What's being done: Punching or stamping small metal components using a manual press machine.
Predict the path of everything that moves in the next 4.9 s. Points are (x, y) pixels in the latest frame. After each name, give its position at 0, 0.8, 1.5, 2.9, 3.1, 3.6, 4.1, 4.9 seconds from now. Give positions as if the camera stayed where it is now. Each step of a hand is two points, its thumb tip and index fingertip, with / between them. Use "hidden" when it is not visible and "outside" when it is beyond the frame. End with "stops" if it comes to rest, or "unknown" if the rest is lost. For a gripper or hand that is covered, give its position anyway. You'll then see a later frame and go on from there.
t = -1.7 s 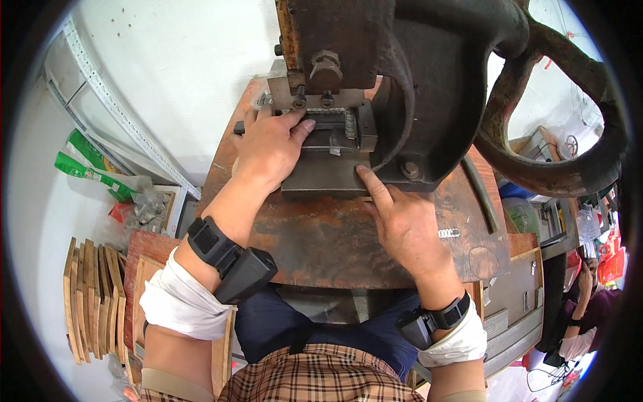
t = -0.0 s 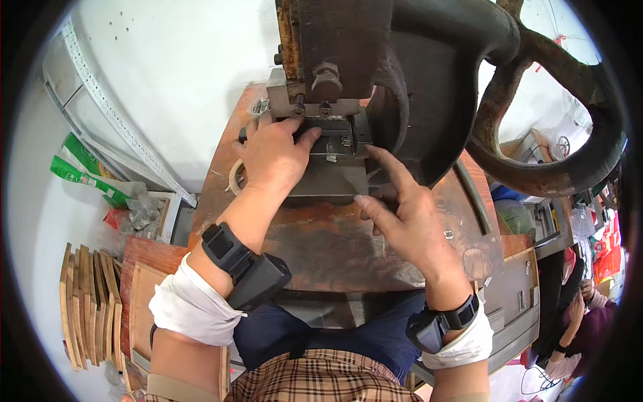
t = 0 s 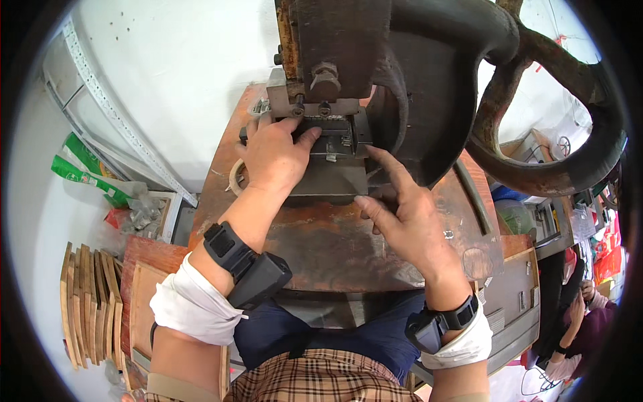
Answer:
flat dark metal bar: (320, 131) (318, 131) (309, 127) (277, 229) stops
left hand: (313, 133)/(296, 122) (307, 134)/(289, 121) (315, 135)/(293, 125) (312, 141)/(307, 125) (316, 136)/(313, 119) (313, 139)/(309, 129) (316, 138)/(305, 134) (304, 141)/(301, 141)
right hand: (364, 203)/(374, 152) (371, 231)/(375, 194) (383, 226)/(387, 188) (391, 247)/(395, 238) (391, 248)/(394, 239) (390, 248)/(393, 240) stops

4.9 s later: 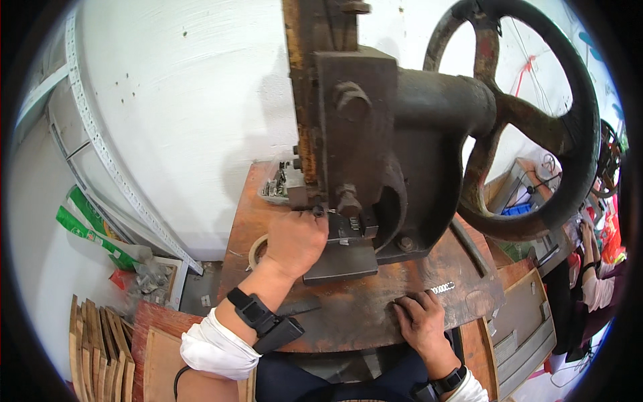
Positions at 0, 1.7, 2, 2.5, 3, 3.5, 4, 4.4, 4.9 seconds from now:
flat dark metal bar: (295, 306) (295, 306) (295, 306) (295, 306) (295, 306) (295, 306) (295, 306) (269, 307) (309, 228)
left hand: (316, 225)/(314, 225) (320, 220)/(315, 217) (318, 220)/(310, 223) (313, 217)/(311, 216) (315, 215)/(316, 213) (318, 220)/(315, 216) (298, 243)/(291, 229) (266, 319)/(259, 301) (314, 231)/(290, 219)
right hand: (397, 308)/(400, 301) (307, 292)/(328, 226) (302, 293)/(325, 227) (298, 289)/(327, 215) (296, 286)/(331, 212) (292, 283)/(334, 210) (304, 294)/(338, 226) (301, 287)/(336, 220) (356, 321)/(371, 263)

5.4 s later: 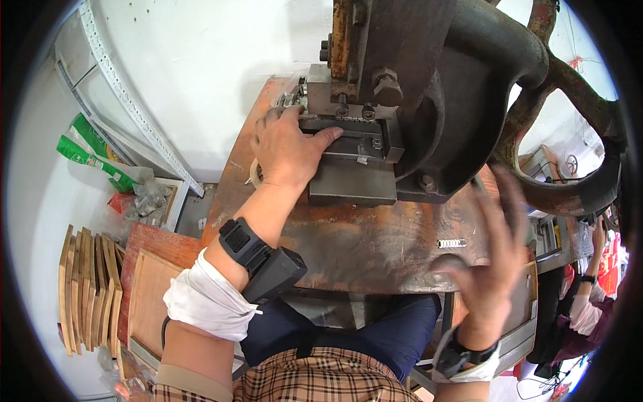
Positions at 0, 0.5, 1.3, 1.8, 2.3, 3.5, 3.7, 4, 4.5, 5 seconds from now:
flat dark metal bar: (320, 127) (342, 132) (324, 134) (275, 233) (268, 234) stops
bunch of metal link strips: (347, 119) hidden hidden hidden (355, 129) (361, 150) (361, 154) (362, 150) (353, 150) (339, 250)
left hand: (330, 130)/(302, 125) (340, 138)/(329, 123) (317, 139)/(307, 128) (269, 245)/(261, 226) (350, 142)/(346, 125) (351, 161)/(351, 139) (354, 166)/(352, 145) (351, 162)/(355, 141) (339, 170)/(349, 143) (334, 263)/(342, 229)
right hand: (424, 267)/(476, 188) (499, 249)/(553, 185) (544, 280)/(570, 255) (395, 269)/(411, 251) (403, 260)/(419, 247) (405, 262)/(413, 256) (405, 262)/(413, 255) (408, 261)/(414, 256) (408, 261)/(415, 255) (381, 172)/(387, 165)

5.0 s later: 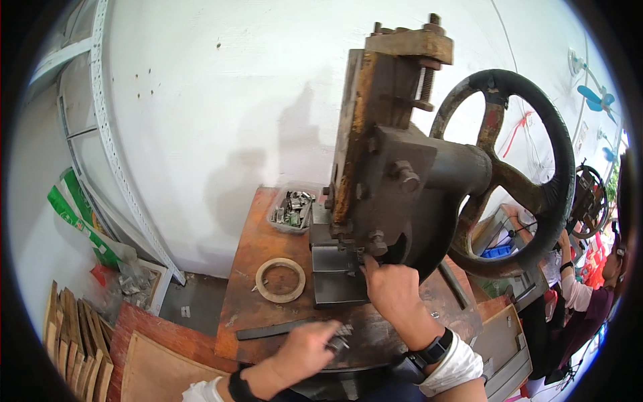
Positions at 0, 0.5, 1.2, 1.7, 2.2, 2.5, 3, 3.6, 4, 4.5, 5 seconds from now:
bunch of metal link strips: (341, 337) (363, 334) (364, 338) (363, 335) (363, 337) (356, 337) (351, 333) (340, 327) (343, 332) (342, 331) (338, 327)
left hand: (337, 346)/(341, 321) (357, 343)/(357, 326) (356, 345)/(359, 327) (356, 345)/(357, 325) (356, 345)/(357, 326) (351, 343)/(351, 325) (343, 340)/(347, 320) (339, 339)/(336, 319) (333, 332)/(333, 320) (333, 330)/(333, 321) (341, 350)/(339, 343)
right hand: (366, 275)/(371, 268) (375, 267)/(383, 265) (366, 280)/(378, 257) (359, 278)/(375, 249) (349, 278)/(379, 254) (351, 295)/(375, 261) (353, 342)/(357, 317) (346, 343)/(352, 320) (359, 342)/(358, 334) (351, 343)/(351, 329) (354, 337)/(350, 324)

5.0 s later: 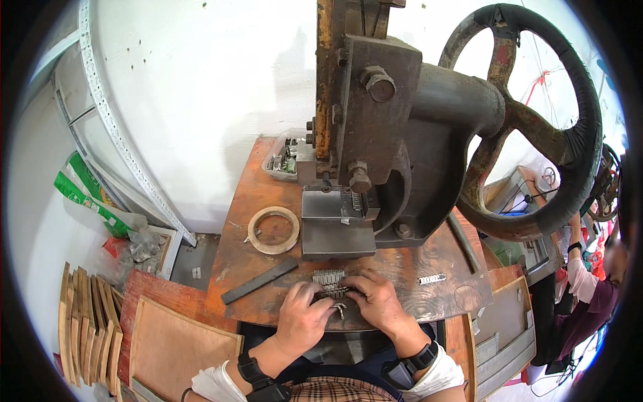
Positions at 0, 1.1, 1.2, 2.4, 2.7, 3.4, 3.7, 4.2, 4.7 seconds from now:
bunch of metal link strips: (331, 283) (334, 288) (334, 288) (330, 291) (346, 280) (348, 276) (332, 288) (345, 278) (340, 281)
left hand: (333, 310)/(331, 301) (330, 301)/(324, 274) (330, 301)/(324, 275) (322, 310)/(310, 286) (189, 393)/(184, 392) outside outside outside outside
right hand: (348, 296)/(344, 281) (343, 300)/(331, 267) (343, 301)/(331, 268) (346, 301)/(338, 277) (358, 288)/(350, 269) (359, 283)/(352, 264) (344, 297)/(337, 275) (357, 283)/(349, 264) (351, 293)/(344, 273)

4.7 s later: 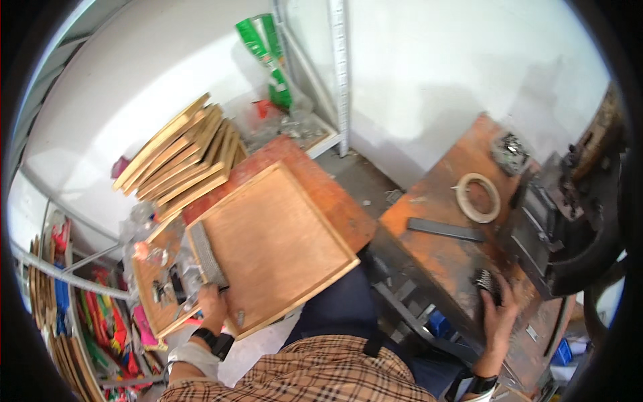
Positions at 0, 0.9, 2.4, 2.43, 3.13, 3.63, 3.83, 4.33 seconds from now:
bunch of metal link strips: (486, 281) (492, 282) (488, 296) (486, 297) (491, 291) stops
left hand: (224, 293)/(218, 287) (229, 293)/(224, 287) (474, 304)/(499, 278) (475, 305)/(502, 278) (474, 298)/(510, 265) (468, 291)/(500, 259) (472, 297)/(497, 270) (474, 296)/(499, 276)
right hand: (484, 298)/(495, 277) (492, 294)/(502, 275) (461, 319)/(509, 287) (456, 320)/(506, 289) (463, 311)/(503, 286) (477, 305)/(508, 272) (475, 307)/(506, 276) (465, 309)/(505, 283)

